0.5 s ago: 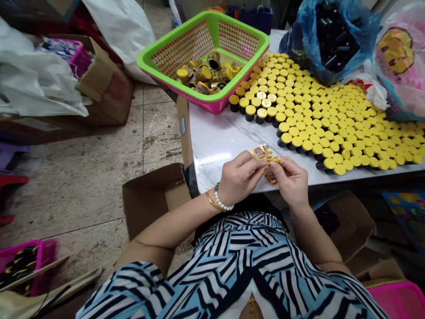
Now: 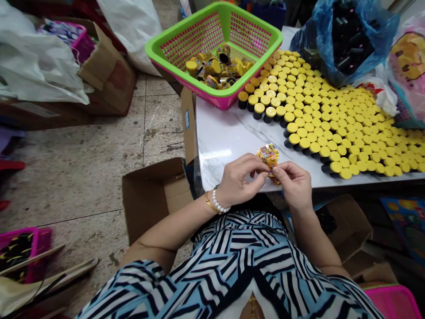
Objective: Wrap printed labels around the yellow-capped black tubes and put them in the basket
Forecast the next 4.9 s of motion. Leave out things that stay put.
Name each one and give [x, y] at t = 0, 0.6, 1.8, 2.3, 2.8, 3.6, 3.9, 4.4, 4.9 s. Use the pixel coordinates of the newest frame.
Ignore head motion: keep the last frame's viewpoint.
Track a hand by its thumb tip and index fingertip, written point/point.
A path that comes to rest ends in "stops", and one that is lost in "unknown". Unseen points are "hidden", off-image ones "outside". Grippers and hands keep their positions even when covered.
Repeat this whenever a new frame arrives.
yellow printed label: [270, 165] [268, 166] [257, 164] [253, 154] [255, 155] [257, 160] [267, 164] [256, 168] [254, 164]
yellow-capped black tube: [293, 141] [293, 141] [293, 141] [287, 144] [274, 157] [270, 161] [274, 166] [263, 169] [258, 166]
left hand: [267, 173]/[268, 171] [261, 164]/[262, 171] [260, 168]/[256, 165] [248, 154]/[245, 159] [251, 156]/[247, 160] [253, 157]/[252, 161] [256, 166]/[254, 144] [264, 171]/[265, 162] [267, 176]/[265, 163]
right hand: [272, 169]/[273, 172] [276, 163]/[272, 172] [266, 170]/[265, 173] [285, 149]/[285, 147] [281, 154]/[278, 147] [269, 169]/[277, 155] [271, 174]/[282, 160] [270, 177]/[270, 165] [266, 176]/[265, 166]

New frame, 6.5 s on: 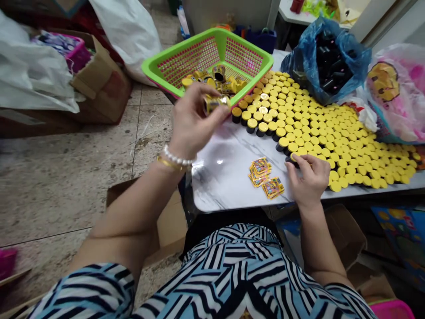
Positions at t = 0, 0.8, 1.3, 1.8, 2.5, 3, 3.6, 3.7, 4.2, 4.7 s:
yellow printed label: [214, 104] [256, 163] [214, 78] hidden hidden hidden hidden hidden hidden hidden
yellow-capped black tube: [216, 104] [259, 162] [216, 77] hidden hidden hidden hidden hidden hidden hidden
yellow printed label: hidden hidden [264, 165] [263, 166] [262, 176] [261, 185] [257, 184] [257, 180] [272, 156] [262, 144]
yellow-capped black tube: hidden hidden hidden hidden [295, 161] [295, 161] [295, 161] [295, 161] [291, 162] [281, 147]
left hand: [232, 109]/[219, 96] [269, 173]/[275, 152] [235, 91]/[215, 73] [263, 162]/[262, 164] [257, 185]/[259, 183] [253, 190]/[255, 191] [254, 187]/[253, 184] [254, 187]/[252, 185] [273, 149]/[273, 150] [261, 137]/[257, 144]
right hand: [288, 166]/[292, 156] [269, 169]/[273, 160] [292, 157]/[297, 153] [293, 162]/[294, 154] [262, 186]/[261, 190] [269, 183]/[261, 190] [257, 189]/[253, 192] [259, 185]/[257, 193] [288, 163]/[288, 161] [286, 149]/[285, 140]

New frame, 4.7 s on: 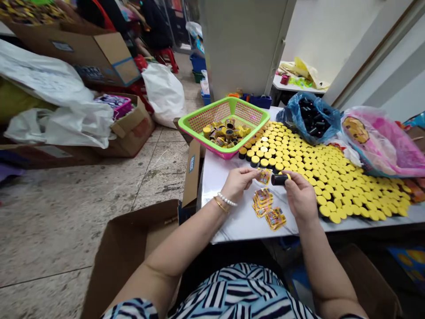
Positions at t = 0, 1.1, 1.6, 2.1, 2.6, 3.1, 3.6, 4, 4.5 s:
yellow-capped black tube: [280, 179] [274, 181] [279, 177] [276, 180] [274, 183] [279, 183] [271, 181] [266, 182] [268, 181]
left hand: [264, 171]/[260, 176] [271, 185]/[269, 183] [264, 175]/[264, 176] [266, 175]/[265, 177] [267, 176]/[260, 177] [270, 180]/[267, 177] [268, 182]/[263, 174] [272, 185]/[271, 179] [268, 179]/[266, 176]
right hand: [284, 181]/[283, 173] [273, 182]/[273, 176] [282, 180]/[284, 171] [277, 185]/[279, 175] [275, 187]/[277, 177] [278, 188]/[283, 177] [271, 189]/[276, 176] [268, 190]/[271, 175] [269, 189]/[273, 179]

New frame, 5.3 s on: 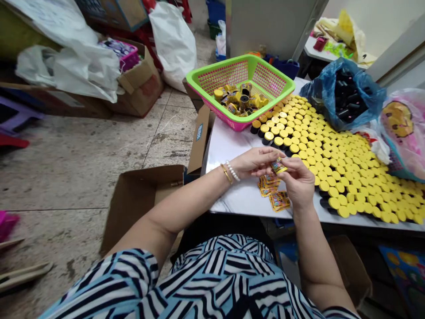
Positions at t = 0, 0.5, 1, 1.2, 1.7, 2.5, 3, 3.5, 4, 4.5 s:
yellow printed label: hidden hidden hidden hidden hidden [271, 177] [272, 177] [287, 175] [279, 177] [276, 175]
left hand: [282, 155]/[281, 161] [284, 154]/[276, 168] [285, 154]/[279, 169] [284, 151]/[276, 171] [282, 152]/[276, 170] [254, 108]/[247, 93] [271, 171]/[269, 173] [278, 179]/[279, 174] [277, 181]/[276, 181] [269, 180]/[268, 175]
right hand: [277, 174]/[284, 163] [281, 170]/[282, 162] [282, 171]/[284, 170] [280, 170]/[281, 166] [278, 171]/[280, 164] [309, 188]/[310, 181] [295, 197]/[294, 193] [291, 174]/[285, 175] [283, 178]/[275, 180] [273, 177]/[280, 168]

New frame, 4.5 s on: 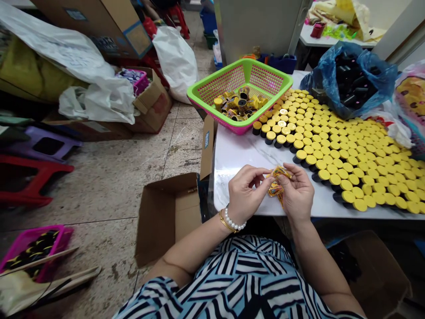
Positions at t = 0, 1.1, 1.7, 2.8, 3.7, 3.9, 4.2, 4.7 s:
yellow printed label: [280, 174] [277, 177] [277, 146] [257, 140] [262, 137] stops
yellow-capped black tube: hidden hidden [298, 160] [282, 134] [275, 136] [274, 136] stops
left hand: [273, 179]/[271, 174] [272, 180]/[273, 177] [280, 146]/[273, 149] [255, 136]/[258, 136] [260, 135]/[257, 139] [261, 134]/[259, 138] [258, 131]/[258, 137] [261, 133]/[257, 141]
right hand: [278, 175]/[284, 166] [275, 181]/[273, 177] [296, 157]/[301, 148] [285, 136]/[288, 125] [278, 133]/[278, 133] [275, 137]/[278, 133] [272, 141]/[279, 133] [273, 141]/[277, 137]

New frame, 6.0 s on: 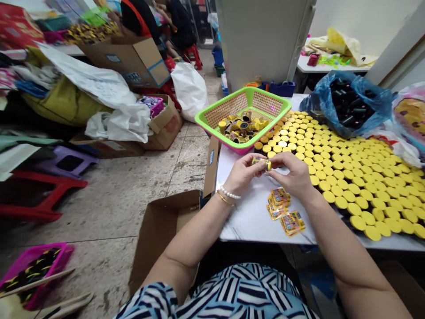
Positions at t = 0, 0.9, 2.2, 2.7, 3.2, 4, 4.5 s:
yellow printed label: hidden hidden hidden hidden [281, 195] [282, 195] [280, 182]
yellow-capped black tube: hidden hidden hidden hidden [304, 162] [295, 162] [291, 176]
left hand: [267, 162]/[266, 158] [269, 167]/[267, 154] [261, 155]/[266, 166] [264, 159]/[262, 172] [265, 142]/[254, 131] [286, 196]/[287, 197] [273, 178]/[273, 177]
right hand: [268, 172]/[270, 162] [270, 166]/[273, 162] [265, 172]/[268, 167] [265, 172]/[265, 167] [296, 160]/[304, 159] [291, 163]/[293, 157] [286, 166]/[284, 172]

